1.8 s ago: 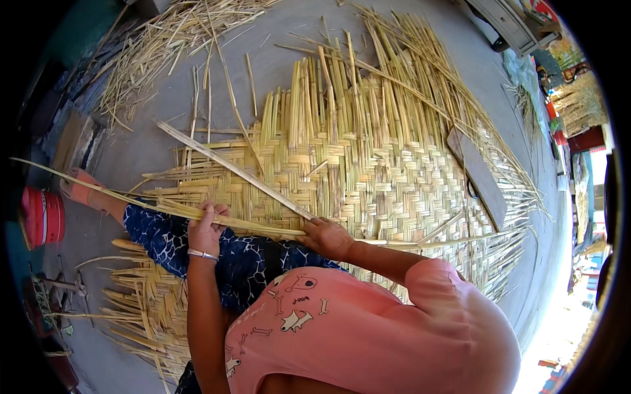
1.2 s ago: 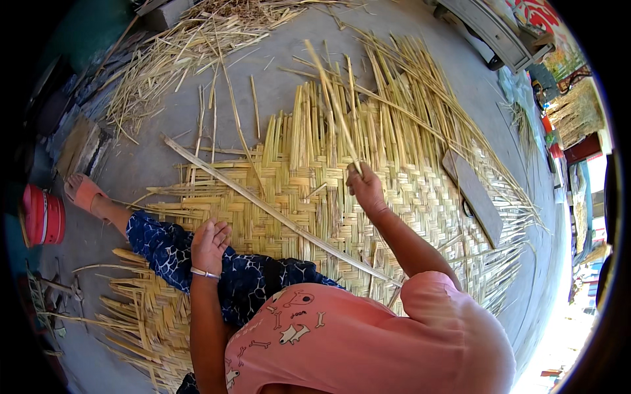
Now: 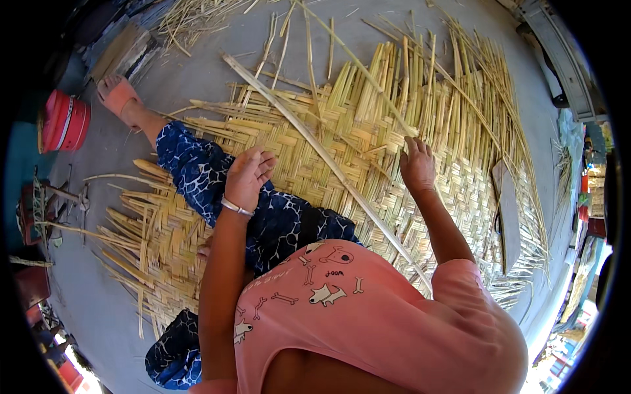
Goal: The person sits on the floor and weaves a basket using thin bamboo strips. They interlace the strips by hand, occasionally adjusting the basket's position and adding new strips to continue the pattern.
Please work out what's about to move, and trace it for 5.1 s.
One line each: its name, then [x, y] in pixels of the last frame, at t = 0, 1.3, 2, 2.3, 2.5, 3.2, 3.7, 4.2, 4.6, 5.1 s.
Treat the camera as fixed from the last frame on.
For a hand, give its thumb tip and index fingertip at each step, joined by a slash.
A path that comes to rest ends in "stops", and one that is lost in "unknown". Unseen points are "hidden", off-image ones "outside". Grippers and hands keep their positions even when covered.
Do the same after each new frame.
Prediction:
wide pale bamboo strip: [330, 163] [330, 163] [330, 163] [319, 149] [315, 151] [299, 135] stops
long golden bamboo strip: hidden hidden hidden hidden hidden hidden hidden [296, 112] [217, 154] [216, 236]
left hand: [254, 154]/[261, 148] [253, 156]/[264, 151] [254, 156]/[264, 149] [263, 152]/[272, 150] [276, 150]/[280, 156] [281, 147]/[282, 148] [262, 154]/[270, 153] [201, 221]/[213, 212] [176, 251]/[184, 242] [174, 256]/[187, 252]
right hand: [405, 151]/[409, 139] [320, 103]/[323, 105] [336, 139]/[340, 134] [330, 146]/[330, 143] [311, 180]/[305, 173] [347, 135]/[351, 120] [333, 136]/[332, 126] [303, 118]/[304, 124] [260, 167]/[271, 174] [252, 233]/[263, 231]

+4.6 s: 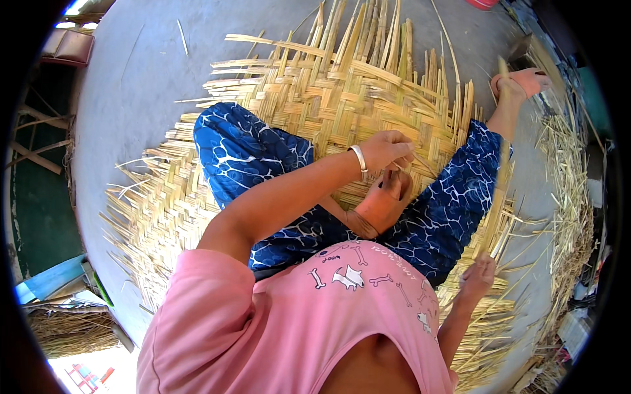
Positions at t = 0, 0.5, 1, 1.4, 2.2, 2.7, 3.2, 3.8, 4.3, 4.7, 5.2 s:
long golden bamboo strip: [496, 212] [426, 196] [405, 193] [384, 194] [421, 155] [426, 147] [424, 147] [423, 131] [419, 123] [420, 127] [429, 138]
flat split bamboo weaving strip: [335, 59] [335, 59] [335, 59] [335, 59] [352, 63] [347, 63] [346, 65] [354, 62] [344, 66] [346, 68] [352, 69]
left hand: [414, 145]/[411, 147] [417, 149]/[410, 157] [398, 155]/[400, 160] [371, 150]/[370, 157] [328, 67]/[328, 51] [336, 66]/[336, 54] [359, 66]/[362, 56] [372, 60]/[361, 62] [363, 55]/[356, 61] [366, 58]/[359, 62] [370, 68]/[367, 68]
right hand: [484, 254]/[476, 259] [438, 246]/[438, 254] [438, 264]/[434, 273] [433, 241]/[433, 245] [423, 82]/[419, 85] [431, 75]/[428, 76] [429, 82]/[424, 82] [399, 44]/[391, 48] [381, 32]/[377, 43] [385, 36]/[379, 45] [408, 51]/[403, 57]

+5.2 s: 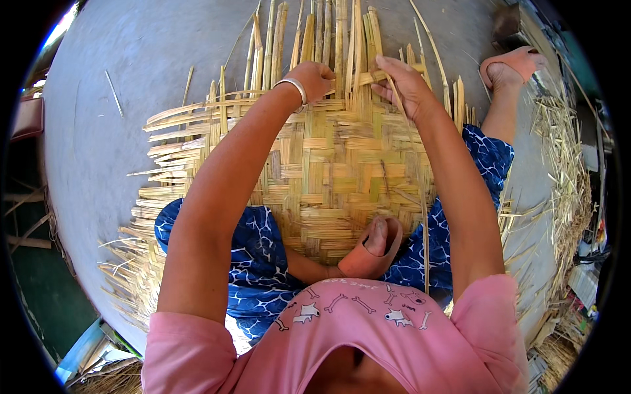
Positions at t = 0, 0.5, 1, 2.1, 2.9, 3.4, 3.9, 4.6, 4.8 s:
long golden bamboo strip: [418, 167] [428, 179] [453, 177] [455, 158] [446, 169] [391, 151] stops
flat split bamboo weaving strip: [311, 91] [318, 91] [325, 90] [318, 92] [316, 95] [292, 97] [251, 92] [268, 83] [270, 82]
left hand: [333, 84]/[330, 82] [338, 74]/[333, 59] [375, 91]/[364, 87] [375, 86]/[363, 85] [368, 111]/[368, 101] [266, 119]/[264, 112] [189, 96]/[199, 99] [257, 76]/[252, 72] [262, 81]/[255, 76]
right hand: [380, 56]/[373, 61] [390, 79]/[383, 82] [442, 66]/[424, 67] [402, 61]/[396, 57] [399, 64]/[401, 74] [344, 88]/[335, 70] [265, 91]/[261, 80] [263, 88]/[273, 85] [266, 84]/[276, 84]

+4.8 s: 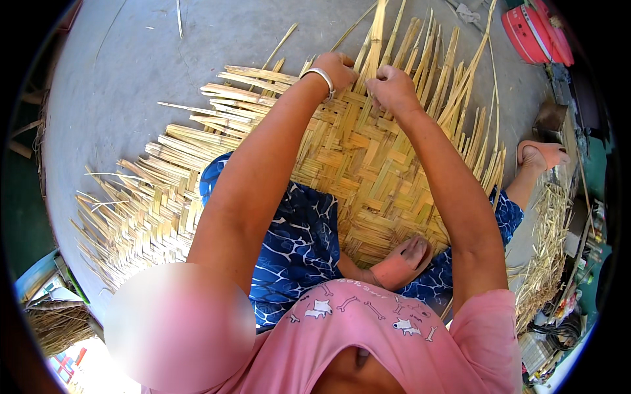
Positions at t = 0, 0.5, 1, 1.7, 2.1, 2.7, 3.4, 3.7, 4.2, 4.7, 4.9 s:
long golden bamboo strip: [499, 192] [499, 192] [499, 192] [499, 192] [499, 192] [499, 192] [505, 239] [500, 258] [486, 274] hidden hidden
short yellow bamboo strip: [394, 34] [394, 34] [394, 34] [394, 34] [394, 34] [394, 34] [394, 34] [394, 34] [416, 15] outside outside
flat split bamboo weaving strip: [371, 81] [356, 80] [350, 87] [346, 91] [366, 95] stops
left hand: [357, 75]/[347, 66] [354, 63]/[353, 63] [332, 73]/[319, 68] [325, 73]/[318, 70] [345, 86]/[340, 80] [341, 83]/[336, 81] [341, 68]/[332, 58] [369, 64]/[370, 59] [369, 65]/[366, 61] [386, 45]/[385, 45] [396, 36]/[399, 40]
right hand: [368, 82]/[372, 85] [361, 86]/[359, 83] [369, 84]/[361, 82] [365, 119]/[359, 109] [401, 136]/[412, 115] [395, 135]/[406, 115] [461, 239]/[479, 223] [478, 268]/[496, 258] [499, 279]/[513, 269] [443, 89]/[444, 79] [422, 35]/[422, 31]

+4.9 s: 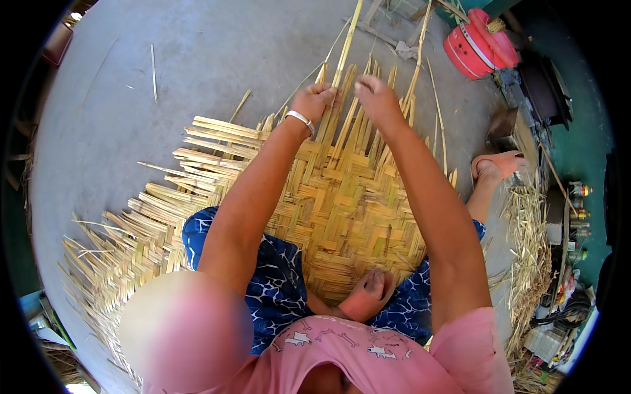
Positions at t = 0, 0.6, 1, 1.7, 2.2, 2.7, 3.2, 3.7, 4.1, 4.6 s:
short yellow bamboo strip: [346, 47] [352, 54] [359, 69] [351, 149] [412, 153] [401, 125] [377, 119] [339, 137] [338, 146] [346, 135]
left hand: [337, 89]/[341, 92] [333, 89]/[337, 91] [333, 84]/[337, 85] [345, 121]/[343, 120] [324, 94]/[320, 99] [360, 102]/[354, 109] [373, 80]/[384, 95] [313, 113]/[316, 109] [298, 127]/[300, 121] [353, 174]/[358, 152]
right hand: [359, 85]/[360, 80] [343, 69]/[336, 71] [352, 90]/[343, 91] [370, 194]/[365, 200] [407, 192]/[401, 191] [396, 135]/[393, 131] [389, 140]/[381, 133] [396, 161]/[398, 168] [389, 162]/[393, 166] [400, 155]/[402, 157]

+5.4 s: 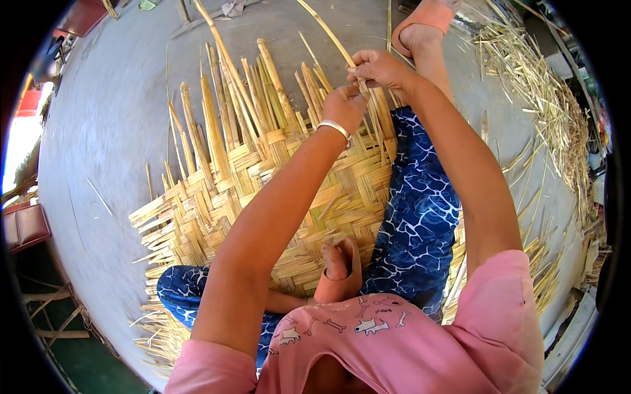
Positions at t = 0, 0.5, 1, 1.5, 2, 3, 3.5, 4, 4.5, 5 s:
slender curved bamboo strip: [330, 34] [366, 16] outside [289, 28] [263, 107] [202, 218] [205, 221] [210, 220] [212, 218] [217, 216]
left hand: [364, 94]/[360, 91] [379, 87]/[385, 92] [367, 89]/[365, 90] [348, 96]/[343, 96] [307, 150]/[307, 152] [245, 232]/[250, 229] [261, 244]/[264, 233] [264, 248]/[269, 237] [261, 245]/[264, 243] [265, 246]/[272, 240]
right hand: [348, 70]/[348, 68] [370, 53]/[370, 56] [400, 70]/[392, 71] [378, 144]/[373, 131] [345, 183]/[345, 176] [282, 245]/[281, 238] [282, 247]/[282, 246] [287, 248]/[284, 254] [279, 252]/[281, 257] [281, 255]/[285, 261]

